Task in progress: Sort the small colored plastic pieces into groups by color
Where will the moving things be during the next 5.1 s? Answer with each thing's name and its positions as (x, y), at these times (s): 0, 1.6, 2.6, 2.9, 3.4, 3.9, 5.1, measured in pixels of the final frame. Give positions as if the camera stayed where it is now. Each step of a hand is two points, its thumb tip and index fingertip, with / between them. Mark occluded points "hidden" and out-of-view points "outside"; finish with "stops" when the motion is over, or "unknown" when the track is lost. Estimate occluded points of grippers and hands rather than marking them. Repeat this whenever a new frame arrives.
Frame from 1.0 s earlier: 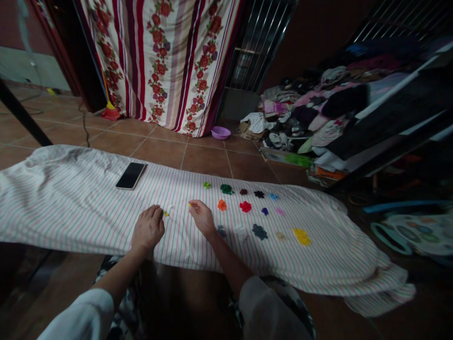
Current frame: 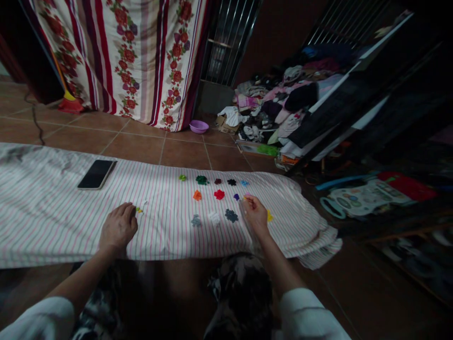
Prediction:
small yellow plastic piece: (245, 199) (271, 218) hidden hidden hidden hidden hidden
small white plastic piece: hidden hidden hidden (145, 213) (143, 210) (146, 205) (210, 211)
right hand: (244, 200)/(244, 198) (274, 217)/(273, 212) (156, 212)/(152, 210) (139, 213)/(142, 209) (143, 209)/(143, 206) (151, 205)/(147, 204) (214, 213)/(208, 211)

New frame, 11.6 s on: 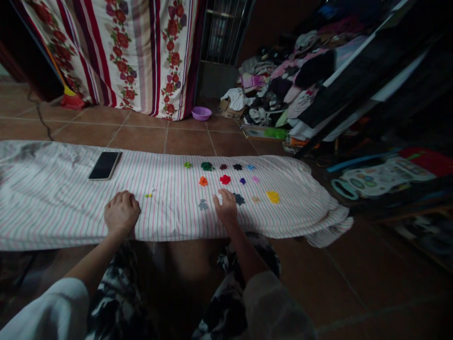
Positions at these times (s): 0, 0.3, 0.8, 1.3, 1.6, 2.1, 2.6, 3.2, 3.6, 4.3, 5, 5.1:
small white plastic piece: (154, 191) (154, 191) (154, 191) (154, 191) (154, 191) (152, 191) (156, 188) (160, 189) (189, 186) (219, 194) hidden hidden
right hand: (216, 196)/(217, 191) (217, 196)/(217, 190) (212, 195)/(210, 187) (162, 194)/(155, 191) (155, 189)/(149, 189) (154, 191)/(151, 191) (158, 190)/(155, 190) (166, 192)/(158, 191) (193, 192)/(187, 188) (222, 196)/(217, 193) (215, 198)/(211, 196) (215, 198)/(212, 197)

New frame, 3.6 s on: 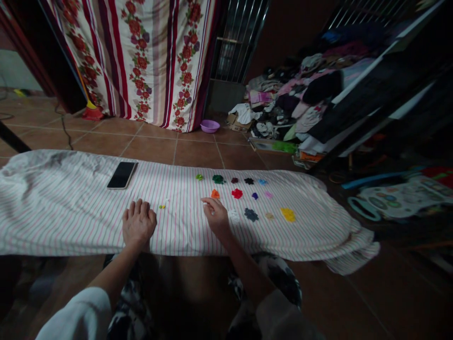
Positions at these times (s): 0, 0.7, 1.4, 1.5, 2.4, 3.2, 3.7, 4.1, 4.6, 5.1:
small white plastic piece: (202, 200) (231, 209) hidden hidden hidden hidden hidden hidden hidden hidden
right hand: (206, 206)/(200, 202) (235, 212)/(229, 208) (227, 213)/(223, 211) (227, 213)/(224, 212) (228, 215)/(224, 215) (225, 214)/(222, 212) (224, 218)/(217, 212) (210, 225)/(210, 212) (208, 219)/(201, 211) (207, 216)/(203, 210)

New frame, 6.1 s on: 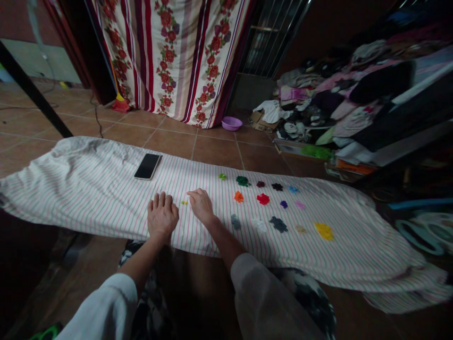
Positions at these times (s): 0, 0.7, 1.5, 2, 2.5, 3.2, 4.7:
small white plastic piece: (189, 195) (193, 193) (226, 199) (260, 212) (257, 217) hidden hidden
right hand: (191, 196)/(185, 194) (194, 197)/(191, 195) (229, 203)/(223, 199) (264, 216)/(257, 211) (263, 222)/(254, 218) (253, 221)/(247, 220) (269, 215)/(260, 209)

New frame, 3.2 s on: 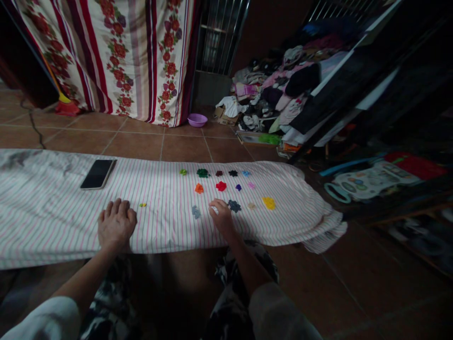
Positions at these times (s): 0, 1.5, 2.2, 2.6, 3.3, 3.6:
right hand: (212, 207)/(208, 207) (224, 198)/(218, 195) (222, 199)/(217, 194) (186, 200)/(180, 196) (146, 205)/(145, 203) (148, 204)/(146, 205)

